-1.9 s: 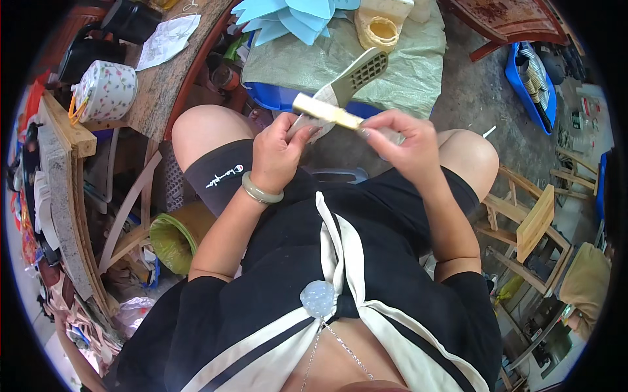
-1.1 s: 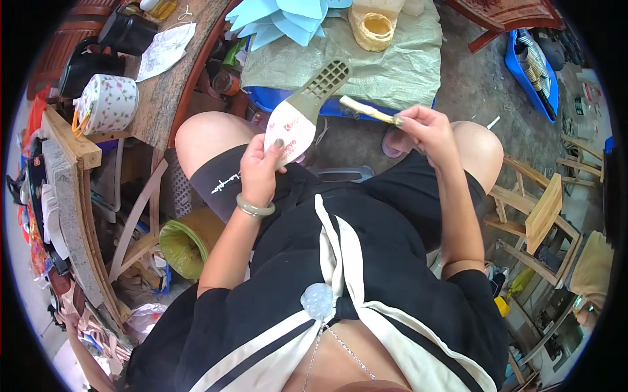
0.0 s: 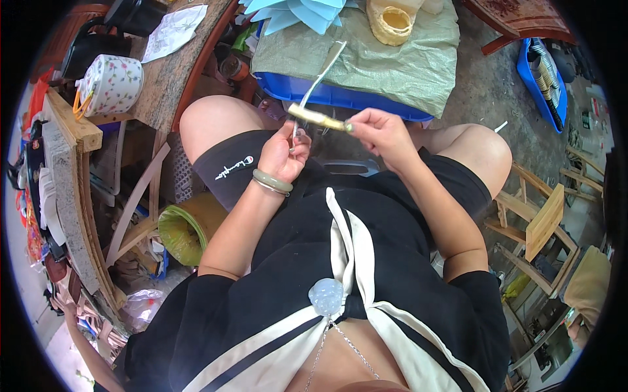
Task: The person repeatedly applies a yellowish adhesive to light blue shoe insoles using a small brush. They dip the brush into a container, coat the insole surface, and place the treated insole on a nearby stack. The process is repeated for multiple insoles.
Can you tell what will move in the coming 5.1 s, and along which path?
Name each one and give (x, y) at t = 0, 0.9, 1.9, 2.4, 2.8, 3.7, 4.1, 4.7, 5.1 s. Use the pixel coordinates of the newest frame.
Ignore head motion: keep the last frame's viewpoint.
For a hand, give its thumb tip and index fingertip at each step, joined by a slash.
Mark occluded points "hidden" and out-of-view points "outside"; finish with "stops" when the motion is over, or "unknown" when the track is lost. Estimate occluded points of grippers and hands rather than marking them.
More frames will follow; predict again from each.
small wooden-handled glue brush: (324, 120) (404, 23) (387, 63) (399, 48) (373, 73) (390, 46) (374, 70) (386, 97) (406, 86)
light blue insole with white and olive underside: (312, 88) (289, 70) (324, 65) (335, 97) (334, 92) (320, 96) (319, 70) outside outside
left hand: (290, 118)/(297, 123) (262, 120)/(264, 118) (295, 103)/(304, 102) (297, 126)/(303, 123) (305, 121)/(311, 118) (286, 130)/(296, 129) (287, 106)/(298, 102) outside outside
right hand: (352, 125)/(351, 125) (420, 29)/(423, 27) (416, 85)/(414, 82) (431, 61)/(430, 55) (403, 86)/(402, 81) (410, 66)/(411, 65) (401, 94)/(401, 89) (410, 116)/(405, 116) (428, 108)/(423, 106)

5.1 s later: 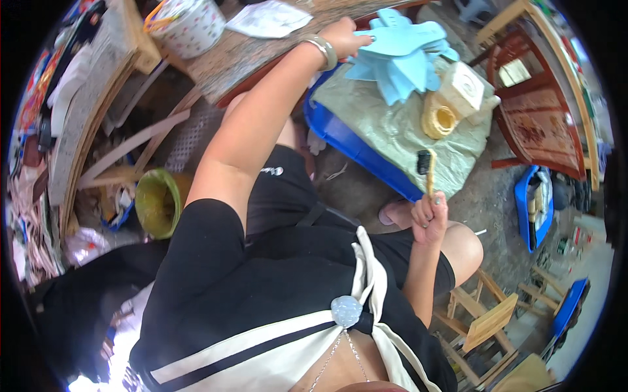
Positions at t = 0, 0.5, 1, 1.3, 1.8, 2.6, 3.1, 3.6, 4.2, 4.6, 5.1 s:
small wooden-handled glue brush: (431, 176) (493, 146) (506, 189) (507, 188) (444, 117) (399, 86) outside outside outside outside outside
light blue insole with white and olive underside: hidden (229, 153) (243, 156) (237, 154) (194, 161) (357, 114) (282, 102) (269, 92) (236, 57) (234, 53) (223, 46)
thin pale rubber band: hidden hidden hidden hidden hidden hidden hidden (325, 28) (316, 14) (310, 5) (310, 5)
left hand: (372, 38)/(356, 31) (218, 159)/(210, 160) (258, 170)/(243, 179) (256, 165)/(252, 168) (209, 189)/(213, 182) (343, 157)/(335, 137) (267, 155)/(261, 141) (231, 138)/(228, 119) (211, 78)/(210, 81) (221, 84)/(199, 80) (206, 83)/(186, 73)
right hand: (439, 200)/(436, 197) (491, 170)/(483, 165) (503, 198)/(490, 183) (498, 195)/(493, 189) (414, 133)/(409, 122) (364, 114)/(370, 106) (358, 20)/(364, 16) (330, 1)/(328, 0) outside outside (325, 5)/(324, 1)

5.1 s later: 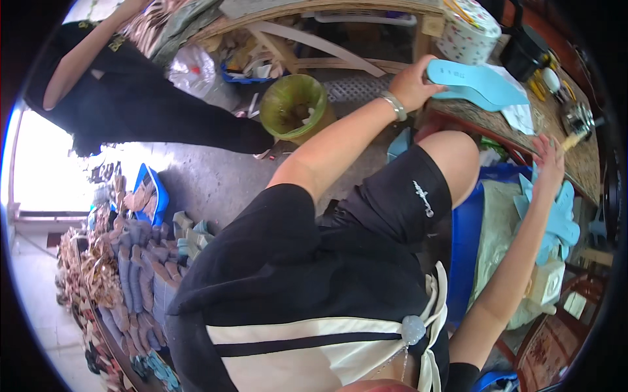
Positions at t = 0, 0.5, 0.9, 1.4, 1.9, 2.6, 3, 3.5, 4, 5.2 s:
small wooden-handled glue brush: (570, 142) (527, 266) (511, 317) (521, 303) (523, 294) (495, 307) (489, 294) (520, 300) (497, 283) (528, 307)
light blue insole with white and olive underside: (479, 83) (519, 186) (514, 226) (501, 244) (507, 240) (513, 246) (509, 256) (493, 263) (490, 263) (494, 247)
left hand: (446, 92)/(438, 65) (499, 176)/(506, 146) (489, 238)/(494, 237) (479, 244)/(483, 239) (481, 238)/(484, 238) (486, 244)/(486, 243) (485, 249)/(485, 249) (470, 252)/(473, 250) (467, 259)/(471, 251) (458, 235)/(457, 244)
right hand: (551, 143)/(551, 136) (509, 254)/(516, 245) (497, 312)/(502, 305) (510, 315)/(517, 317) (517, 308)/(520, 309) (492, 321)/(493, 321) (477, 313)/(481, 315) (508, 319)/(511, 320) (489, 302)/(492, 302) (511, 328)/(514, 326)

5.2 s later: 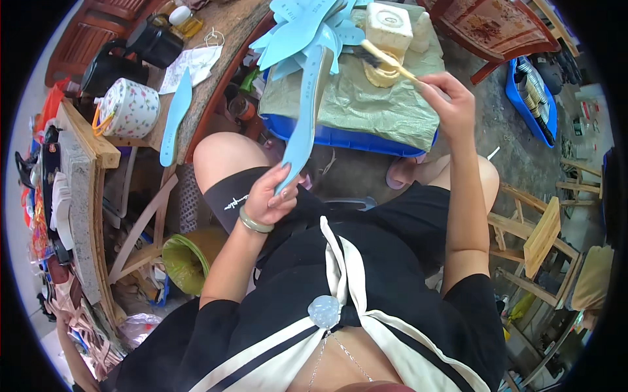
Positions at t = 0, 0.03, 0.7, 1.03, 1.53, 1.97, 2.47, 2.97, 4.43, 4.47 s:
small wooden-handled glue brush: (392, 64) (385, 61) (352, 136) (354, 77) (384, 80) (378, 113) (381, 38) (397, 59) (423, 75) (424, 75)
light blue insole with white and olive underside: (307, 118) (308, 116) (304, 116) (313, 126) (305, 98) (326, 94) (327, 95) (321, 88) stops
left hand: (284, 165)/(293, 167) (285, 166)/(294, 170) (294, 165)/(301, 170) (293, 179)/(301, 184) (291, 156)/(297, 161) (315, 136)/(321, 143) (315, 138)/(321, 146) (305, 132)/(316, 135) (292, 143)/(286, 118) (292, 143)/(284, 119)
right hand: (419, 88)/(417, 83) (413, 80)/(412, 74) (384, 146)/(389, 140) (386, 92)/(390, 88) (409, 91)/(407, 87) (409, 131)/(414, 126) (400, 58)/(403, 53) (415, 85)/(417, 81) (438, 90)/(441, 88) (440, 90)/(442, 88)

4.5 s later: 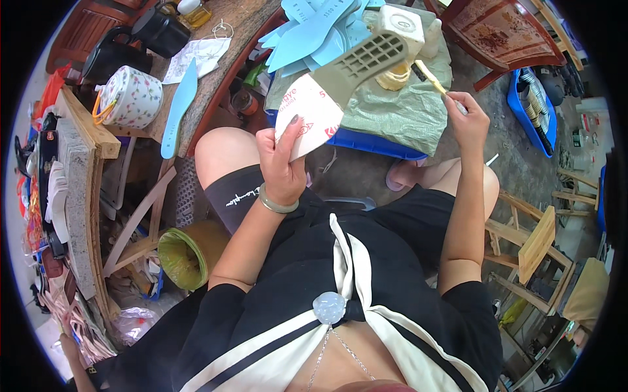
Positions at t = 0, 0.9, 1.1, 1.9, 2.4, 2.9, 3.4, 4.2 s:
small wooden-handled glue brush: (434, 81) (417, 73) (409, 69) (390, 116) (379, 81) (388, 77) (335, 132) (404, 113)
light blue insole with white and olive underside: (332, 91) (287, 96) (287, 97) (316, 91) (314, 100) (330, 116) (338, 108) (302, 47)
left hand: (303, 142)/(297, 117) (262, 138)/(268, 116) (280, 160)/(284, 133) (301, 134)/(307, 124) (293, 143)/(301, 132) (301, 155)/(307, 146) (310, 148)/(314, 139) (283, 95)/(288, 88)
right hand: (448, 97)/(450, 95) (433, 84)/(436, 80) (422, 76)/(425, 74) (411, 135)/(414, 130) (401, 102)/(402, 97) (412, 95)/(414, 90) (365, 146)/(367, 140) (422, 129)/(423, 127)

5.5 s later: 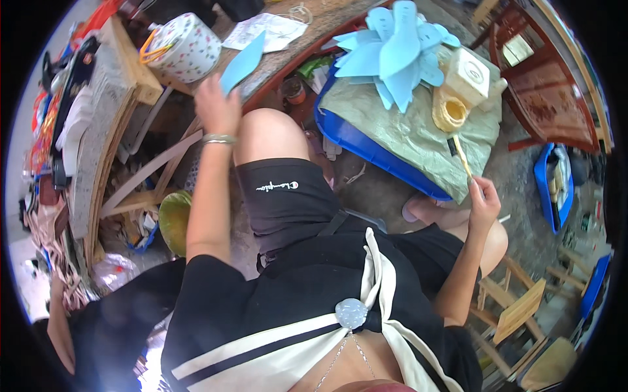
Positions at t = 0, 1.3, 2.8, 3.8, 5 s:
small wooden-handled glue brush: (463, 159) (461, 112) (428, 157) (419, 164) (471, 130)
light blue insole with white and olive underside: (238, 67) (232, 104) (398, 129) (406, 147) (402, 139)
left hand: (239, 88)/(223, 73) (173, 109)/(179, 82) (365, 151)/(369, 147) (371, 169)/(371, 166) (356, 159)/(368, 159)
right hand: (472, 181)/(473, 178) (474, 123)/(476, 120) (443, 184)/(446, 180) (435, 186)/(438, 181) (474, 158)/(478, 154)

